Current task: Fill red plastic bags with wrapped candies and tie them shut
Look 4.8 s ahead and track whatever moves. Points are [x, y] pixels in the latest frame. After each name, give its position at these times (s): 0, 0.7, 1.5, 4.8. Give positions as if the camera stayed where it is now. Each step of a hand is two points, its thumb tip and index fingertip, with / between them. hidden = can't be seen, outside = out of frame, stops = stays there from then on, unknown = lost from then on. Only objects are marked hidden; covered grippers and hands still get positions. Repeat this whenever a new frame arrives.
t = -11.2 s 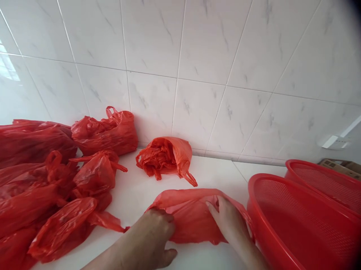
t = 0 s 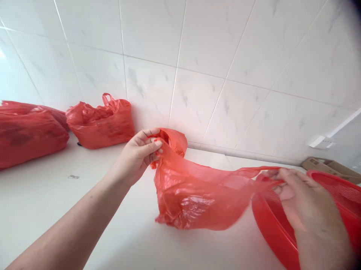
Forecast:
red plastic bag: hidden [185, 184] [184, 164] [27, 182]
left hand: [163, 144]/[160, 134] [186, 151]/[194, 143] [182, 150]/[179, 160] [156, 154]/[162, 154]
right hand: [277, 170]/[274, 176] [201, 159]/[195, 152] [206, 160]/[190, 165] [183, 165]/[183, 157]

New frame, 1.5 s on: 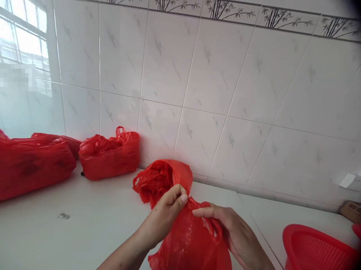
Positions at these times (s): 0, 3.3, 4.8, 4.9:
red plastic bag: [191, 241] [17, 234] stops
red plastic bag: hidden hidden [211, 211] [211, 221]
red plastic bag: hidden hidden [172, 199] [171, 207]
red bag stuffed with spare bags: [162, 180] [170, 180] stops
left hand: [187, 192]/[184, 205] [159, 189]/[165, 188] [159, 197]/[161, 181] [158, 192]/[159, 179]
right hand: [215, 208]/[197, 211] [188, 205]/[188, 193] [215, 198]/[208, 202] unknown

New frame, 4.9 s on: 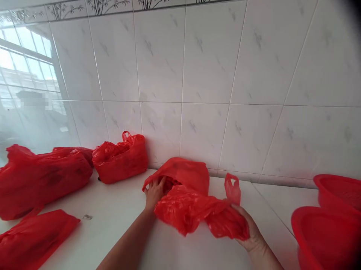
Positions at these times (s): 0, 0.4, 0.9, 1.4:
red plastic bag: [225, 213] [232, 263] [251, 221] [242, 223]
red plastic bag: [182, 203] [179, 246] [185, 243] [206, 253]
left hand: [169, 189]/[168, 177] [175, 203]/[178, 197] [179, 217]/[183, 218] [194, 254]/[205, 245]

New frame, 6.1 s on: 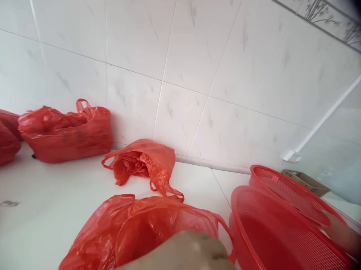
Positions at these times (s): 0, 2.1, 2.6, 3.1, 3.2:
red plastic bag: hidden [181, 247] [181, 247] [182, 252] [183, 254]
handful of wrapped candies: hidden outside outside [303, 248] [277, 226]

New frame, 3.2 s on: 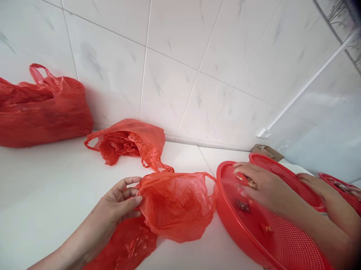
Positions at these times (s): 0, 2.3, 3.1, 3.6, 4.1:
red plastic bag: [177, 206] [171, 212] stops
handful of wrapped candies: [246, 181] [172, 208] stops
left hand: [143, 192]/[142, 181] [135, 195]/[137, 184] [135, 193]/[137, 185] [135, 193]/[136, 185] [134, 191]/[134, 183]
right hand: [251, 183]/[235, 181] [226, 171]/[222, 172] unknown

